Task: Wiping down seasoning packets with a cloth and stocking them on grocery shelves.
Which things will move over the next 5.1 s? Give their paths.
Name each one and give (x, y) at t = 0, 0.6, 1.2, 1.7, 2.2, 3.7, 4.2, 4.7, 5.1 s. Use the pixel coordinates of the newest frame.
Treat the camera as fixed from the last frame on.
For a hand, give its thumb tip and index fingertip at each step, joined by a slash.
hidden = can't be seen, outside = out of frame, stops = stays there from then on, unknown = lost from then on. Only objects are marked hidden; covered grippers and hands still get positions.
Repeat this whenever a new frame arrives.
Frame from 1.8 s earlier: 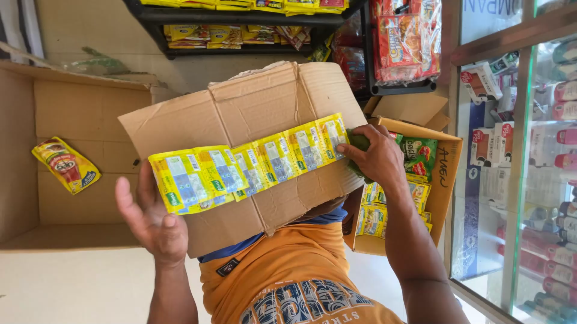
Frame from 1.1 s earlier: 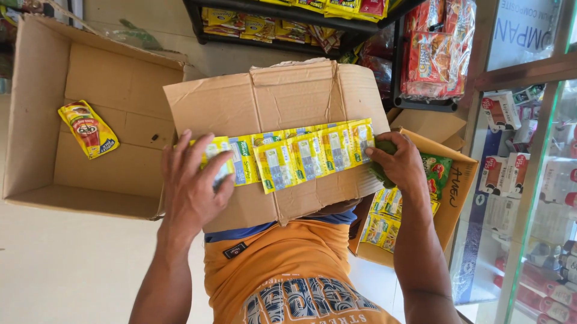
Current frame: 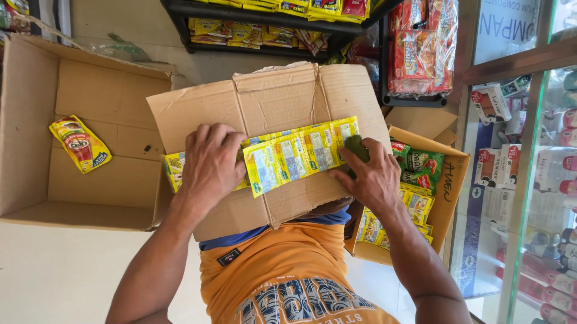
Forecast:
strip of yellow Knorr seasoning sachets: (270, 160) (314, 151) (335, 138) (296, 128) (226, 110) outside (246, 42) (222, 82) (228, 115)
green cloth: (356, 149) (369, 154) (380, 158) (331, 153) (319, 117) (375, 26) (321, 68) (280, 136) (278, 164)
left hand: (237, 160)/(240, 137) (325, 140)/(319, 116) (371, 110)/(362, 114) (342, 85)/(325, 82) (239, 47)/(217, 29) (164, 123)/(168, 84) (181, 123)/(164, 31) (196, 90)/(167, 18) (187, 61)/(167, 35)
right hand: (330, 171)/(342, 148) (403, 142)/(382, 137) (412, 119)/(391, 116) (351, 93)/(321, 103) (277, 155)/(282, 50) outside outside (274, 82)/(260, 106) (264, 101)/(263, 133)

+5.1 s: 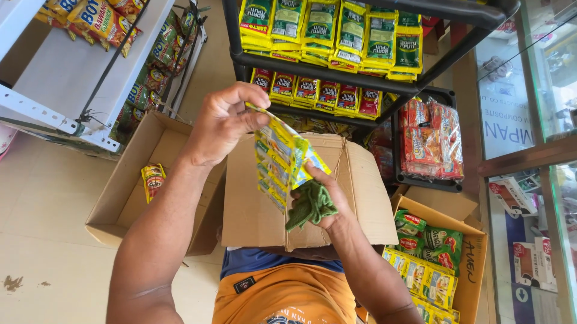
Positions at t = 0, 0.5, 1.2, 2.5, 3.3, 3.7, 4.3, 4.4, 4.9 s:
strip of yellow Knorr seasoning sachets: (284, 157) (298, 123) (283, 34) (172, 81) (263, 78) (297, 101) (355, 158) (362, 172) (320, 200)
green cloth: (311, 204) (340, 168) (293, 110) (203, 138) (302, 113) (338, 142) (410, 233) (424, 241) (362, 200)
left hand: (272, 118)/(265, 105) (240, 128)/(242, 120) (252, 109)/(263, 111) (212, 122)/(248, 97) (205, 129)/(242, 91) (241, 135)/(247, 109) (343, 162)/(351, 150) (345, 177)/(355, 164) (295, 208)/(294, 199)
right hand: (308, 155)/(303, 180) (350, 118)/(347, 128) (303, 17)/(287, 22) (141, 60)/(150, 86) (292, 46)/(285, 54) (341, 86)/(337, 102) (442, 203)/(417, 202) (457, 216)/(434, 212) (352, 198)/(371, 179)

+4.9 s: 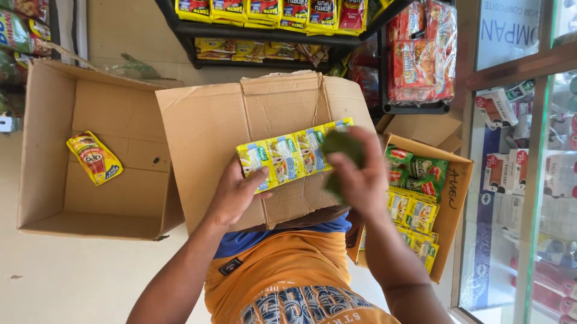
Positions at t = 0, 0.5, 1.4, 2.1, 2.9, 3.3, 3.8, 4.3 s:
strip of yellow Knorr seasoning sachets: (293, 155) (293, 155) (286, 155) (291, 160) (303, 169) (292, 166) (295, 165) (301, 159)
green cloth: (341, 155) (314, 137) (343, 141) (308, 138) (283, 156) (334, 144) (328, 151) (279, 167)
left hand: (266, 171)/(262, 158) (258, 171)/(254, 163) (251, 159)/(232, 142) (254, 163)/(239, 148) (258, 165)/(245, 150) (255, 166)/(241, 151) (257, 166)/(244, 151) (259, 167)/(248, 151)
right hand: (329, 154)/(350, 127) (307, 141)/(311, 133) (338, 144)/(344, 132) (300, 146)/(303, 134) (278, 170)/(276, 155) (334, 150)/(334, 143) (320, 160)/(321, 148) (272, 177)/(272, 166)

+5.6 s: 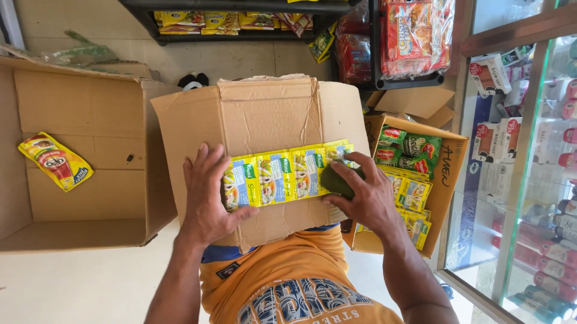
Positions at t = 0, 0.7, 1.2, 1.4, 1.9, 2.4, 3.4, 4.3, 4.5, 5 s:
strip of yellow Knorr seasoning sachets: (287, 175) (294, 171) (289, 177) (289, 177) (290, 166) (305, 172) (291, 176) stops
green cloth: (338, 178) (230, 186) (350, 151) (312, 168) (255, 190) (241, 180) (321, 153) (366, 143) (392, 148) (351, 162)
left hand: (259, 207)/(231, 158) (256, 205)/(237, 163) (255, 209)/(240, 165) (249, 205)/(238, 164) (247, 205)/(229, 154) (252, 209)/(227, 151) (250, 201)/(248, 162) (251, 204)/(247, 161) (247, 196)/(244, 164) (249, 187)/(238, 166)
right hand: (324, 196)/(330, 162) (223, 205)/(221, 182) (345, 153)/(350, 143) (308, 177)/(309, 164) (254, 201)/(250, 194) (237, 190)/(235, 179) (319, 162)/(319, 152) (367, 138)/(369, 132) (384, 148)/(382, 125) (349, 174)/(341, 144)

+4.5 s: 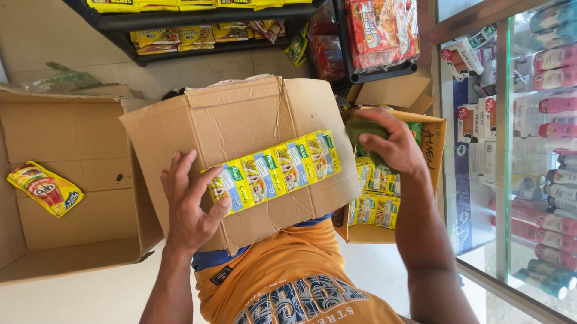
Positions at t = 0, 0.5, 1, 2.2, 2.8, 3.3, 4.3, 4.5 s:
strip of yellow Knorr seasoning sachets: (272, 172) (275, 175) (270, 160) (264, 163) (277, 154) (269, 162) stops
green cloth: (365, 135) (329, 153) (340, 149) (303, 127) (231, 156) (345, 118) (341, 116) (331, 155)
left hand: (229, 198)/(222, 168) (231, 190)/(218, 170) (223, 178)/(231, 163) (228, 186)/(196, 162) (230, 187)/(196, 162) (231, 186)/(196, 162) stops
right hand: (358, 136)/(353, 115) (329, 166)/(318, 137) (336, 158)/(331, 132) (296, 133)/(298, 123) (223, 172)/(216, 157) (341, 122)/(340, 110) (333, 123)/(333, 109) (323, 170)/(323, 149)

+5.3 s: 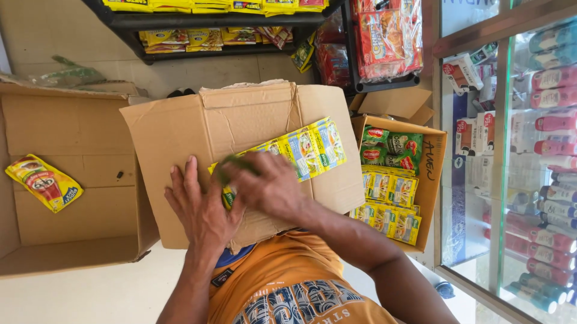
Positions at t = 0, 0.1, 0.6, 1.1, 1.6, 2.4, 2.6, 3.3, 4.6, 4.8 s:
strip of yellow Knorr seasoning sachets: (284, 157) (272, 163) (274, 162) (271, 164) (270, 162) (284, 157) (284, 156) (278, 162) stops
green cloth: (233, 168) (273, 147) (312, 146) (311, 129) (288, 155) (242, 173) (233, 173) (263, 153) (322, 124) (342, 126)
left hand: (247, 187)/(221, 166) (245, 187)/(223, 162) (245, 188)/(223, 162) (243, 187)/(223, 160) (232, 184)/(209, 157) (222, 186)/(214, 158) (223, 187)/(213, 158) (223, 186)/(217, 161) stops
right hand: (221, 197)/(222, 167) (267, 160)/(262, 146) (306, 153)/(306, 142) (308, 132)/(310, 125) (283, 167)/(282, 156) (240, 182)/(237, 176) (229, 183)/(232, 176) (260, 162)/(257, 154) (320, 122)/(321, 118) (341, 123)/(341, 120)

